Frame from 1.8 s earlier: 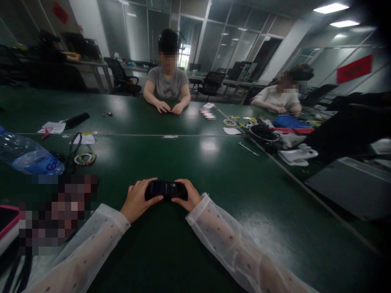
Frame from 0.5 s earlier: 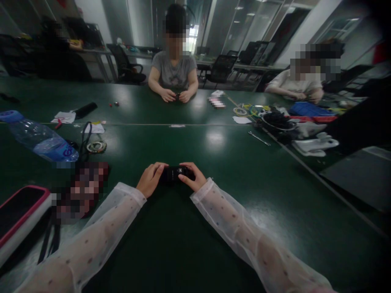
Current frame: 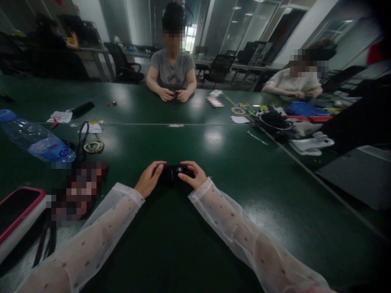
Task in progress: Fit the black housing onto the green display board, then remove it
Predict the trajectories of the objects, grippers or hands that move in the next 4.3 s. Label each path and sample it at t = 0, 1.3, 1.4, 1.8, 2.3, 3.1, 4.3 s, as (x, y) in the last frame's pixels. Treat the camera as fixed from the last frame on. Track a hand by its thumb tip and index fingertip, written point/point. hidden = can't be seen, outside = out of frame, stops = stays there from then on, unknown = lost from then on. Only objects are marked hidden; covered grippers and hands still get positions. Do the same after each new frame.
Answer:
black housing: (176, 173) (177, 170) (176, 170) (177, 164) (177, 163) (192, 155) (191, 155)
left hand: (162, 165)/(166, 163) (166, 168)/(165, 159) (166, 168)/(165, 159) (169, 172)/(165, 159) (166, 172)/(164, 158) stops
right hand: (179, 175)/(182, 164) (181, 172)/(185, 163) (181, 173)/(185, 163) (183, 163)/(184, 160) (179, 171)/(184, 158) (191, 161)/(200, 152) (191, 160)/(199, 151)

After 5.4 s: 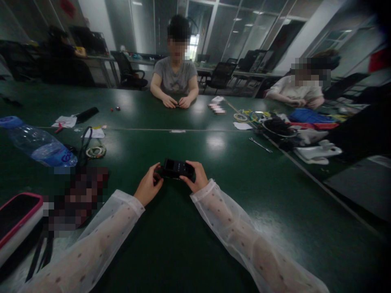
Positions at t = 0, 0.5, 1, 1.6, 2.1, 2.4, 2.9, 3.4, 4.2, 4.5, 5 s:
black housing: (179, 168) (178, 171) (178, 171) (178, 171) (182, 166) (198, 156) (206, 158) (206, 159) (206, 158) (197, 155) (178, 171)
right hand: (181, 176)/(186, 162) (188, 170)/(190, 160) (180, 179)/(185, 163) (180, 180)/(184, 165) (183, 175)/(191, 161) (197, 165)/(210, 156) (204, 163)/(215, 158) (205, 161)/(218, 157) (204, 164)/(213, 159) (197, 165)/(207, 155) (181, 177)/(185, 163)

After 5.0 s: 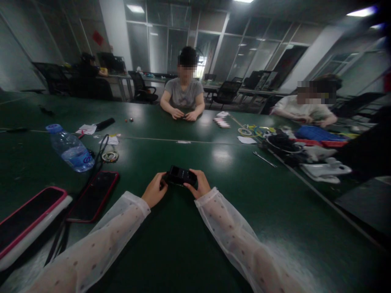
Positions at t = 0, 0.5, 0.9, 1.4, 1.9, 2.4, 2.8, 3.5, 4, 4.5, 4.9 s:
black housing: (183, 176) (180, 177) (180, 178) (180, 178) (184, 178) (205, 166) (205, 168) (205, 169) (200, 167) (186, 178) (183, 181)
right hand: (185, 182)/(189, 169) (184, 185)/(187, 171) (183, 187)/(187, 171) (185, 188)/(189, 171) (186, 186)/(192, 173) (205, 173)/(214, 167) (205, 173)/(214, 168) (205, 174)/(215, 167) (201, 175)/(210, 167) (188, 185)/(194, 172) (185, 190)/(189, 175)

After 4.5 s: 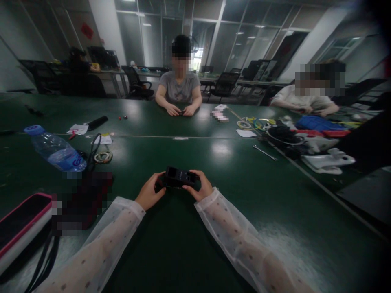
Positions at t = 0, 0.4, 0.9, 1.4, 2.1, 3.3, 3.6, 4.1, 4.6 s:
black housing: (182, 178) (179, 182) (180, 181) (190, 169) (199, 169) (180, 178) (179, 179) (179, 180) (182, 177)
right hand: (185, 186)/(190, 172) (182, 190)/(185, 174) (183, 191)/(185, 176) (191, 179)/(198, 167) (198, 175)/(206, 167) (185, 185)/(187, 171) (184, 188)/(186, 171) (184, 189)/(186, 172) (185, 185)/(188, 172)

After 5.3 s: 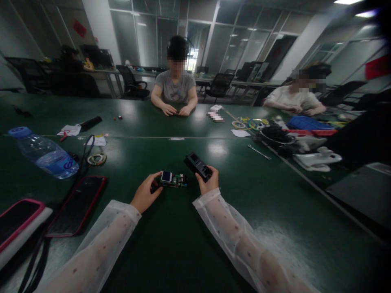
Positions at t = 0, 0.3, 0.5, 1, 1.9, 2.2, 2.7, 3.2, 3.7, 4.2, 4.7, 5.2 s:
black housing: (198, 166) (199, 168) (199, 169) (199, 169) (186, 168) (180, 175) (177, 178) (176, 180) (175, 180) (176, 181) (179, 178) (197, 165)
right hand: (198, 174)/(207, 167) (199, 175)/(208, 168) (199, 175)/(209, 166) (198, 174)/(208, 167) (189, 178)/(197, 165) (184, 183)/(188, 169) (182, 186)/(185, 171) (181, 188)/(184, 174) (179, 190)/(182, 173) (180, 190)/(182, 175) (182, 186)/(186, 171) (197, 173)/(206, 166)

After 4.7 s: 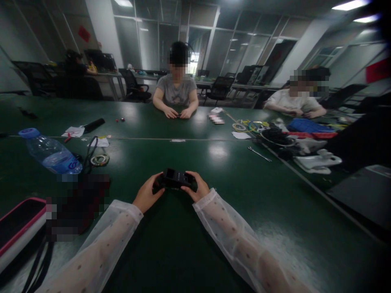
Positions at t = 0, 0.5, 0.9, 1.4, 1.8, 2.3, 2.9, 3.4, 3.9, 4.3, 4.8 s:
black housing: (180, 179) (198, 167) (197, 170) (198, 170) (198, 170) (192, 168) (180, 179) (179, 180) (178, 182) (178, 182) (192, 168)
right hand: (183, 187)/(187, 173) (198, 175)/(207, 167) (198, 175)/(206, 168) (196, 175)/(209, 165) (196, 177)/(207, 169) (194, 176)/(203, 166) (183, 187)/(187, 173) (182, 188)/(186, 173) (181, 191)/(183, 174) (181, 191)/(183, 176) (193, 177)/(202, 166)

